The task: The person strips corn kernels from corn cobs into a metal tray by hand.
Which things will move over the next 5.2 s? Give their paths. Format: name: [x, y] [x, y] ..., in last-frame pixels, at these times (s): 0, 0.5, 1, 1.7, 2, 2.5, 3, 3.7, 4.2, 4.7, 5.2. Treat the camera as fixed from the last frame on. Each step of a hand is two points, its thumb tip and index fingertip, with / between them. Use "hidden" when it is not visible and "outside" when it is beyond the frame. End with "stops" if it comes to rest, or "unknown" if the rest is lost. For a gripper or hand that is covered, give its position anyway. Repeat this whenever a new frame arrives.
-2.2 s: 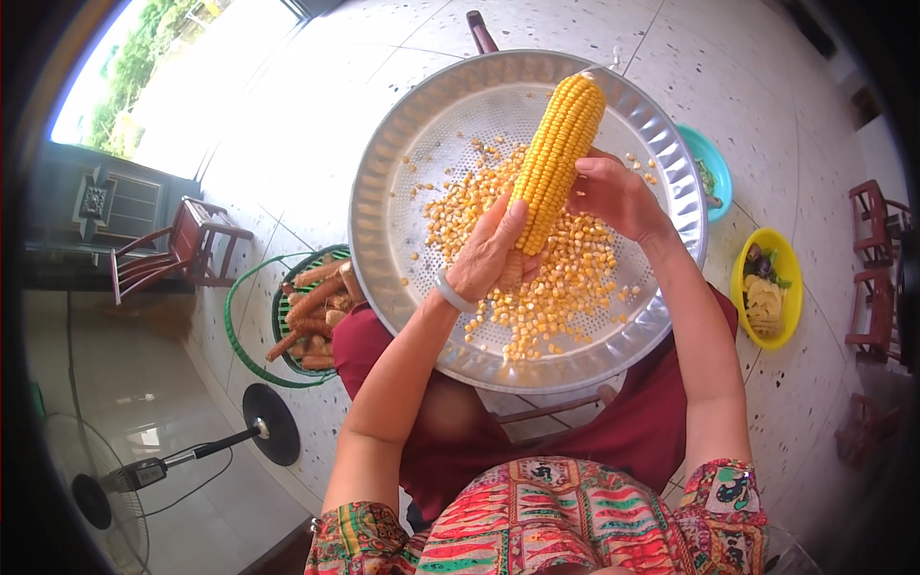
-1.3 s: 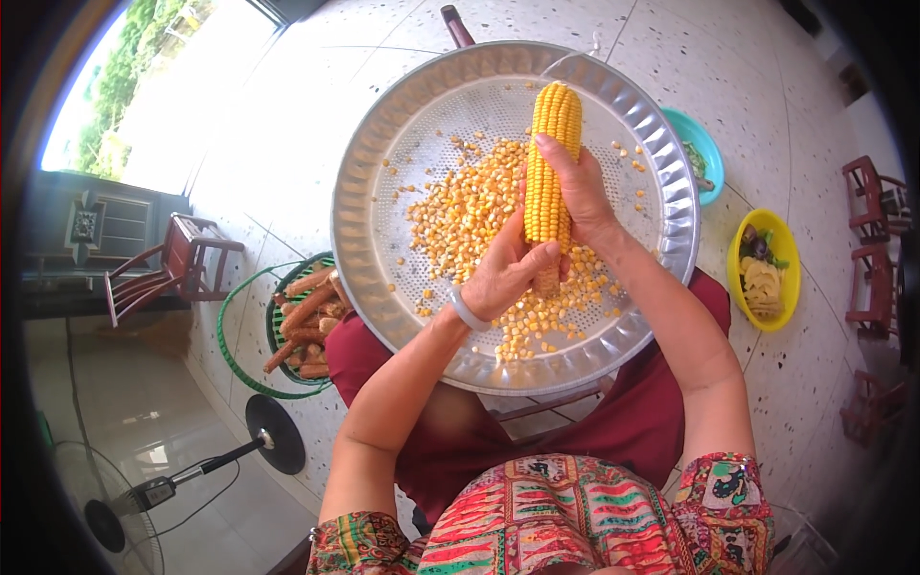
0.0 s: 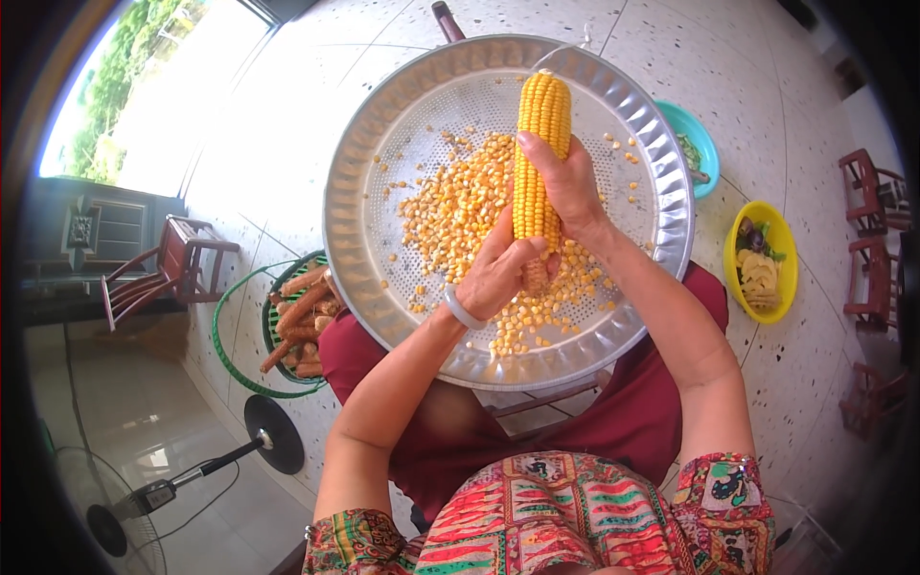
left hand: [542, 241]/[550, 211] [533, 246]/[543, 203] [543, 232]/[547, 209] [522, 214]/[542, 193] [524, 216]/[541, 191] [534, 222]/[547, 212] [541, 223]/[546, 223] [535, 238]/[543, 210] [545, 228]/[549, 223] [540, 224]/[551, 202] [528, 219]/[549, 198]
right hand: [524, 137]/[523, 141] [521, 136]/[525, 134] [526, 133]/[523, 140] [536, 123]/[527, 136] [541, 118]/[526, 134] [530, 124]/[524, 135] [525, 132]/[521, 138] [520, 141]/[519, 142] [527, 134]/[523, 141] [538, 123]/[530, 132] [548, 117]/[528, 134]

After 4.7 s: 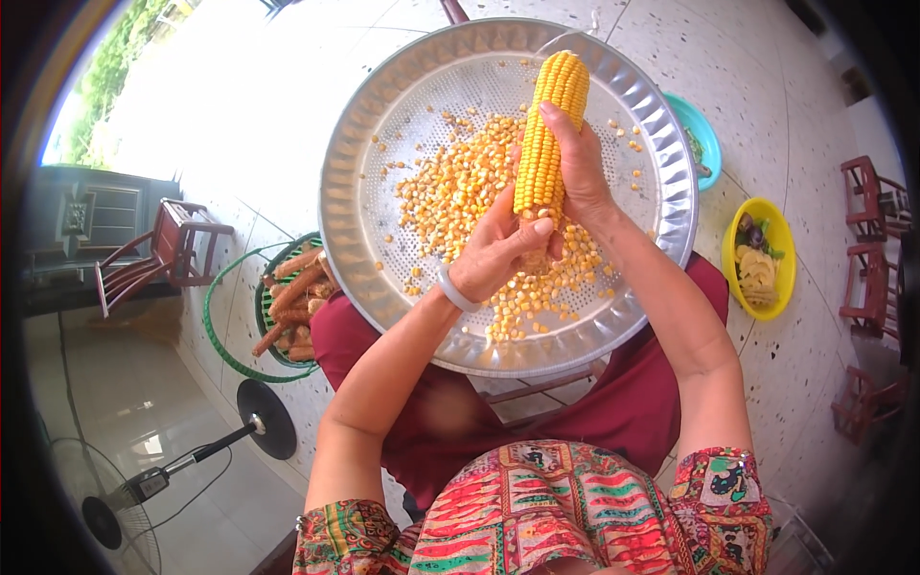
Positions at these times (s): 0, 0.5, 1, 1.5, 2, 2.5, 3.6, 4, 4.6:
left hand: [542, 208]/[554, 187] [530, 203]/[552, 182] [524, 199]/[547, 174] [515, 192]/[549, 178] [524, 194]/[547, 177] [530, 197]/[550, 188] [516, 193]/[543, 179] [517, 192]/[544, 182] [530, 197]/[549, 194]
right hand: [543, 106]/[534, 115] [554, 101]/[532, 118] [564, 98]/[528, 122] [558, 102]/[524, 124] [558, 100]/[529, 119] [548, 104]/[530, 117] [552, 103]/[523, 124] [538, 109]/[520, 128] [522, 120]/[517, 125]

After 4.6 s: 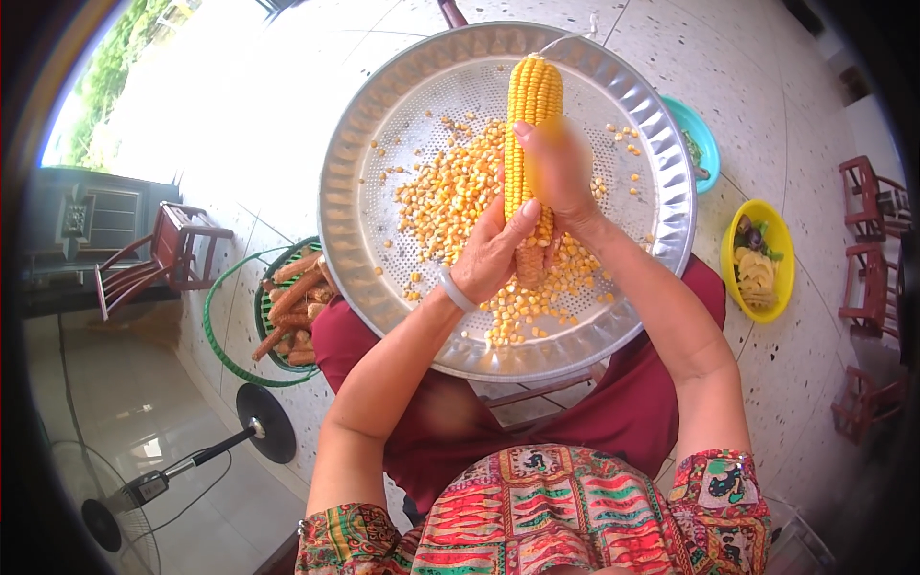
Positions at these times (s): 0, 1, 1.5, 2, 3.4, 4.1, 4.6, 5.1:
left hand: [529, 202]/[547, 199] [542, 215]/[549, 213] [546, 222]/[555, 210] [541, 217]/[549, 210] [520, 196]/[549, 196] [515, 188]/[542, 183] [516, 187]/[538, 181] [526, 199]/[530, 170]
right hand: [520, 125]/[516, 130] [509, 132]/[506, 133] [515, 128]/[509, 134] [514, 130]/[506, 137] [542, 116]/[528, 120] [550, 110]/[517, 136] [542, 115]/[516, 135] [546, 116]/[516, 138]

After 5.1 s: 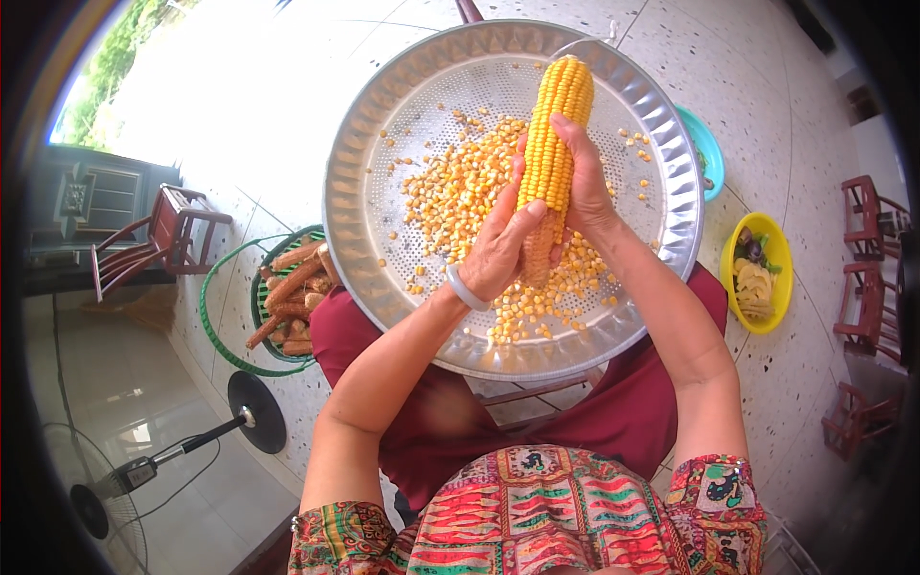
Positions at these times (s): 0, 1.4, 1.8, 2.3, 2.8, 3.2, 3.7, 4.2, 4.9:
left hand: [537, 198]/[541, 169] [538, 203]/[547, 176] [551, 211]/[555, 184] [555, 209]/[559, 211] [550, 203]/[554, 194] [555, 217]/[554, 190] [538, 199]/[558, 188] [536, 204]/[554, 180] [568, 238]/[560, 197]
right hand: [561, 116]/[529, 137] [543, 122]/[524, 135] [542, 119]/[529, 134] [526, 130]/[523, 132] [527, 130]/[525, 133] [532, 128]/[528, 132] [542, 122]/[527, 137] [548, 121]/[529, 136] [530, 137]/[516, 142]

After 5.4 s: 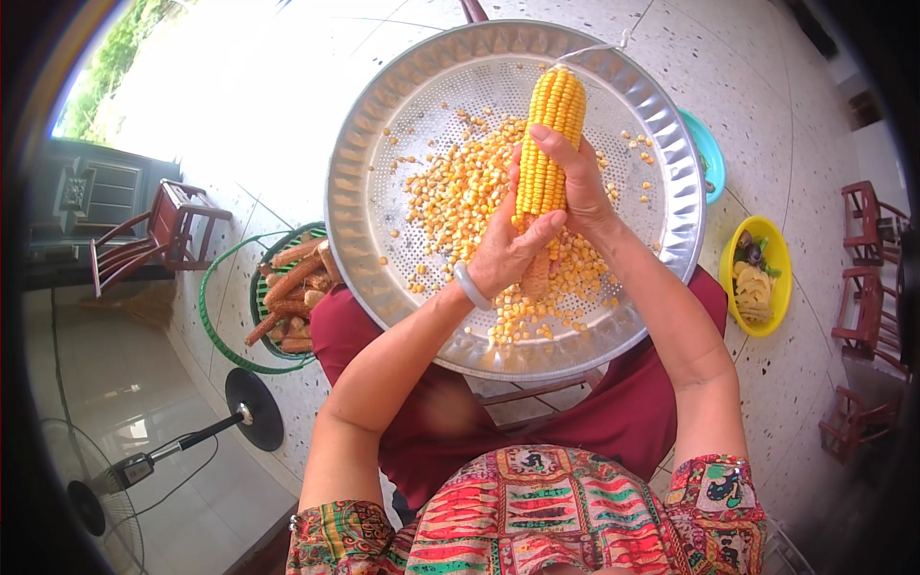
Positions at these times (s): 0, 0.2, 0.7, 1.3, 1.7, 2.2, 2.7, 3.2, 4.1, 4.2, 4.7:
left hand: [559, 215]/[537, 172] [558, 218]/[553, 189] [542, 205]/[549, 181] [551, 219]/[532, 174] [537, 199]/[549, 174] [564, 216]/[546, 178] [530, 195]/[536, 177] [557, 209]/[556, 191] [554, 214]/[552, 181] [549, 204]/[548, 176] [544, 201]/[534, 164]
right hand: [536, 132]/[528, 134] [540, 132]/[526, 135] [547, 128]/[527, 137] [553, 125]/[524, 140] [557, 123]/[529, 142] [524, 137]/[526, 133] [538, 130]/[531, 134] [538, 132]/[530, 133] [535, 134]/[527, 135] [535, 135]/[524, 138] [545, 127]/[527, 137]

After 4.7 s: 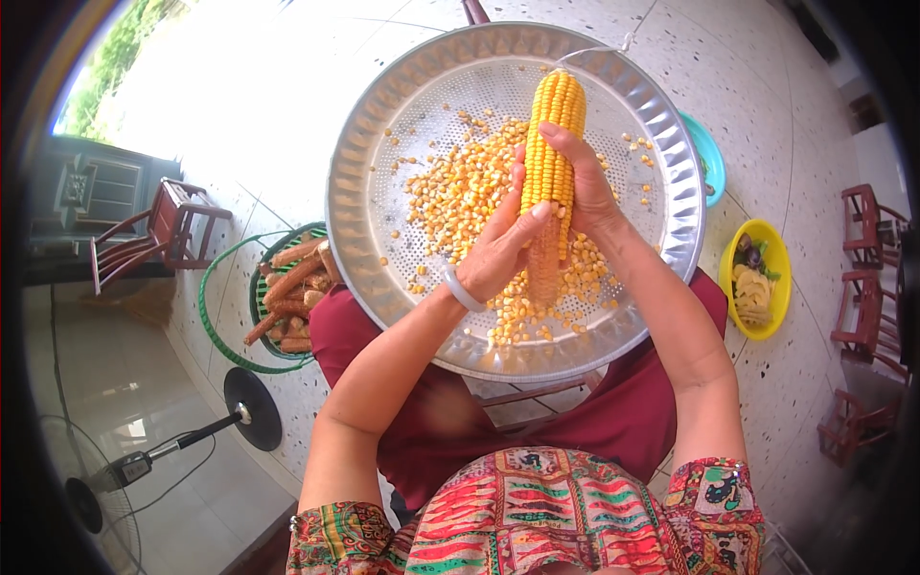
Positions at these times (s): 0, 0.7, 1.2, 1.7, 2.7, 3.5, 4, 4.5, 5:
yellow ear of corn: [549, 181] [553, 180] [552, 180] [552, 179] [564, 166] [552, 177] [556, 178] [551, 183] [546, 183]
left hand: [543, 203]/[533, 166] [531, 197]/[533, 166] [543, 204]/[529, 158] [531, 193]/[532, 167] [556, 211]/[549, 172] [537, 196]/[554, 193] [544, 201]/[557, 186] [559, 213]/[546, 169] [558, 209]/[550, 176]
right hand: [544, 129]/[527, 139] [553, 126]/[524, 143] [557, 122]/[530, 142] [556, 126]/[529, 142] [547, 134]/[552, 113] [552, 121]/[539, 126] stops

